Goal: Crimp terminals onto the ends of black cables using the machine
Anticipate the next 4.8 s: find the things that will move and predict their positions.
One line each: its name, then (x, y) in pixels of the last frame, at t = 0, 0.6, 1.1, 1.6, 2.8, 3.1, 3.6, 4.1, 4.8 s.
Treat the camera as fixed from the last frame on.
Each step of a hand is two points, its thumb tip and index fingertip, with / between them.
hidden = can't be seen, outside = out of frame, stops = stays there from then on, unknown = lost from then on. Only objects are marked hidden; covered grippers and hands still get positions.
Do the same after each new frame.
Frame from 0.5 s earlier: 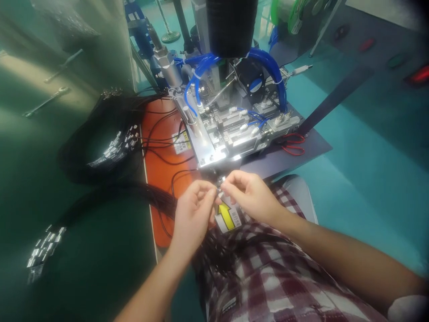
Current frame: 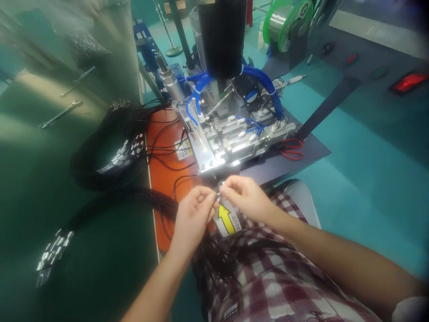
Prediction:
black cable with stripped wire end: (218, 193) (223, 187) (221, 189) (220, 185) stops
left hand: (217, 195)/(214, 198) (214, 201)/(223, 180) (215, 202)/(222, 185) (210, 193)/(218, 186) (215, 190)/(220, 185) (216, 190)/(221, 185) (216, 189)/(221, 183) (212, 194)/(221, 185) (211, 191)/(219, 187)
right hand: (221, 189)/(227, 197) (224, 184)/(229, 192) (223, 186)/(227, 194) (226, 181)/(222, 188) (227, 186)/(229, 189) (228, 183)/(230, 187) stops

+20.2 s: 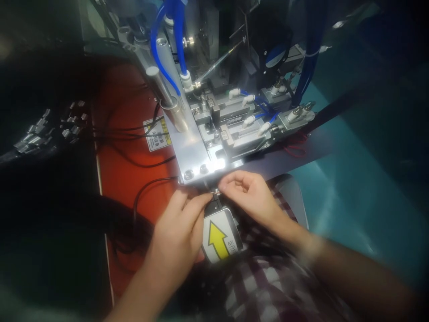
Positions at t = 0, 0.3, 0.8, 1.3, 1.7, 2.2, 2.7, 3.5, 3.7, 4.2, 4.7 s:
black cable with stripped wire end: (214, 194) (214, 194) (214, 194) (214, 193) (215, 192) (216, 192) (203, 203) (206, 201) (206, 201) (208, 200) (214, 195)
left hand: (198, 208)/(210, 199) (198, 207)/(210, 197) (198, 208)/(210, 199) (198, 207)/(212, 198) (198, 207)/(213, 198) (197, 207)/(212, 197) (194, 212)/(199, 216) (193, 213)/(197, 214) (193, 212)/(198, 213) (188, 214)/(197, 213) (193, 211)/(208, 198)
right hand: (219, 187)/(219, 189) (223, 188)/(223, 193) (224, 189)/(224, 194) (224, 187)/(225, 194) (224, 187)/(228, 196) (223, 190)/(226, 195) (218, 198)/(212, 199) (226, 192)/(225, 197) (224, 190)/(224, 197) (225, 189)/(224, 196) (230, 186)/(232, 196)

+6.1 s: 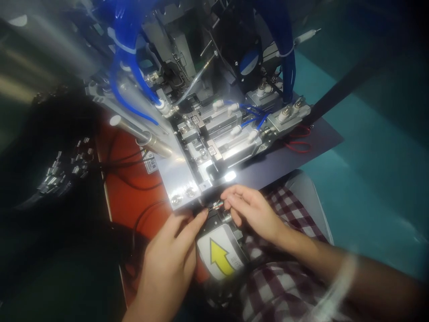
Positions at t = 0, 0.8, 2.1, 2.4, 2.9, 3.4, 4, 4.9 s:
black cable with stripped wire end: (211, 209) (207, 213) (196, 221) (195, 221) (195, 220) (195, 220) (195, 220) (192, 223)
left hand: (189, 231)/(207, 214) (185, 231)/(202, 218) (166, 244)/(181, 232) (166, 245)/(181, 231) (167, 243)/(182, 231) (167, 243)/(183, 232) (167, 243)/(182, 232) (161, 262)/(177, 232)
right hand: (225, 198)/(224, 206) (218, 200)/(222, 208) (219, 200)/(226, 213) (219, 204)/(225, 212) (219, 204)/(225, 213) (219, 203)/(225, 213) (213, 202)/(225, 213) (248, 210)/(255, 225)

